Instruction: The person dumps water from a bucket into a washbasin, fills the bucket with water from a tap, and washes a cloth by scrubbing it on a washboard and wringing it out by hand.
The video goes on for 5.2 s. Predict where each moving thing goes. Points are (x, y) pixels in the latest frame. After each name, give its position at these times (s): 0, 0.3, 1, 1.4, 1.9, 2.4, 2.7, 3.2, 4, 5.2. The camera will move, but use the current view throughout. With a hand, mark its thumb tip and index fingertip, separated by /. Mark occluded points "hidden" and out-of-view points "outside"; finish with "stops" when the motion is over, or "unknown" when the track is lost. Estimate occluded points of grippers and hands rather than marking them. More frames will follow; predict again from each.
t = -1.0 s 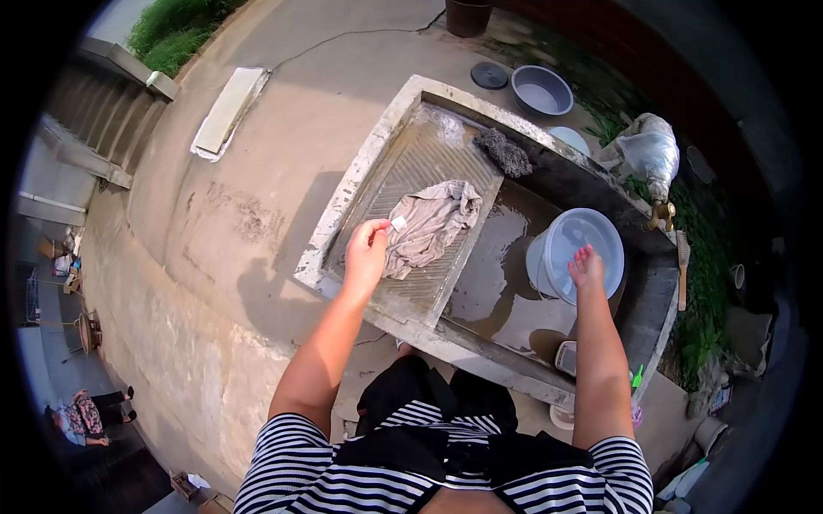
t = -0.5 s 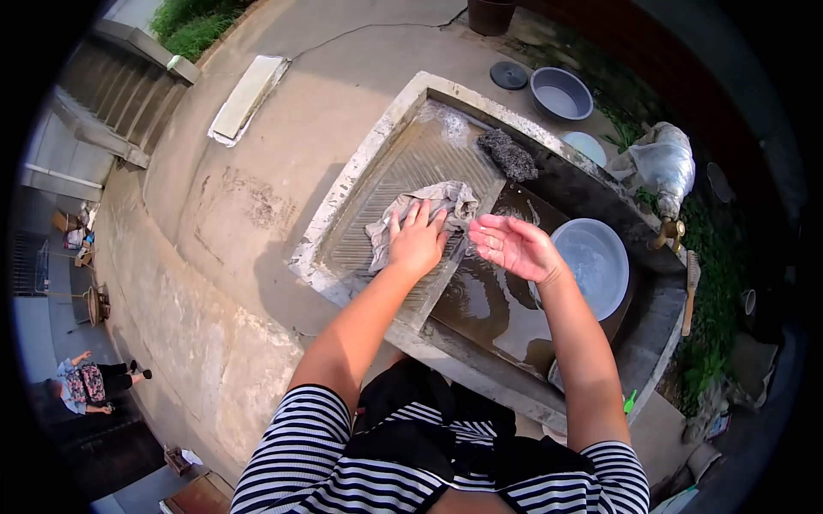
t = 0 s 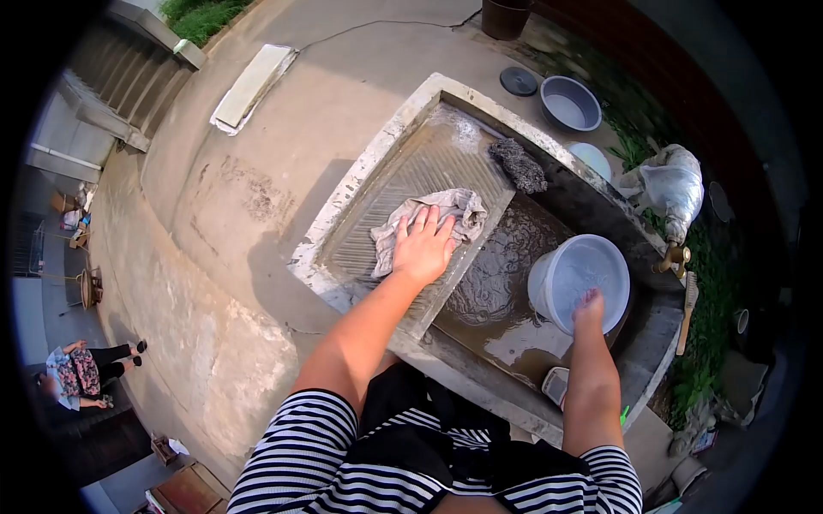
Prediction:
beige-gray cloth: (431, 224) (431, 225) (422, 221) (424, 242) (430, 237) (436, 269) (488, 300) (526, 349) (543, 377) (508, 355)
left hand: (451, 241)/(449, 217) (450, 243)/(449, 219) (419, 220)/(417, 207) (421, 246)/(421, 233) (426, 228)/(425, 222) (409, 283)/(416, 249) (463, 294)/(474, 258) (510, 357)/(525, 322) (541, 341)/(548, 346) (508, 339)/(505, 333)
right hand: (596, 283)/(588, 278) (507, 239)/(487, 251) (426, 208)/(429, 194) (425, 237)/(430, 237) (432, 223)/(437, 225) (463, 274)/(472, 260) (529, 314)/(527, 296) (566, 346)/(533, 325) (559, 377)/(558, 376) (541, 337)/(523, 331)

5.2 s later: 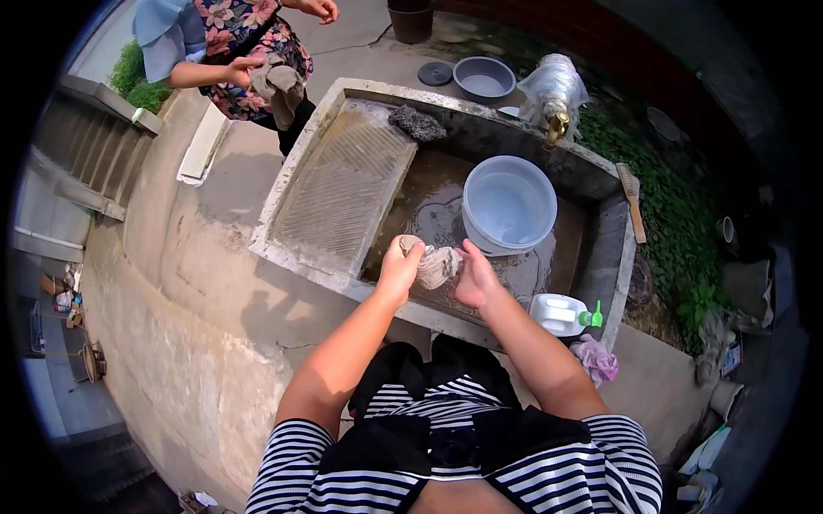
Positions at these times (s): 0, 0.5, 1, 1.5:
beige-gray cloth: (433, 263) (321, 243) (233, 308) (215, 354)
left hand: (423, 243)/(421, 241) (296, 240)/(311, 231) (215, 314)/(222, 297) (201, 361)/(204, 346)
right hand: (461, 240)/(445, 243) (520, 247)/(512, 246) (543, 246)/(539, 247) (556, 186)/(553, 187)

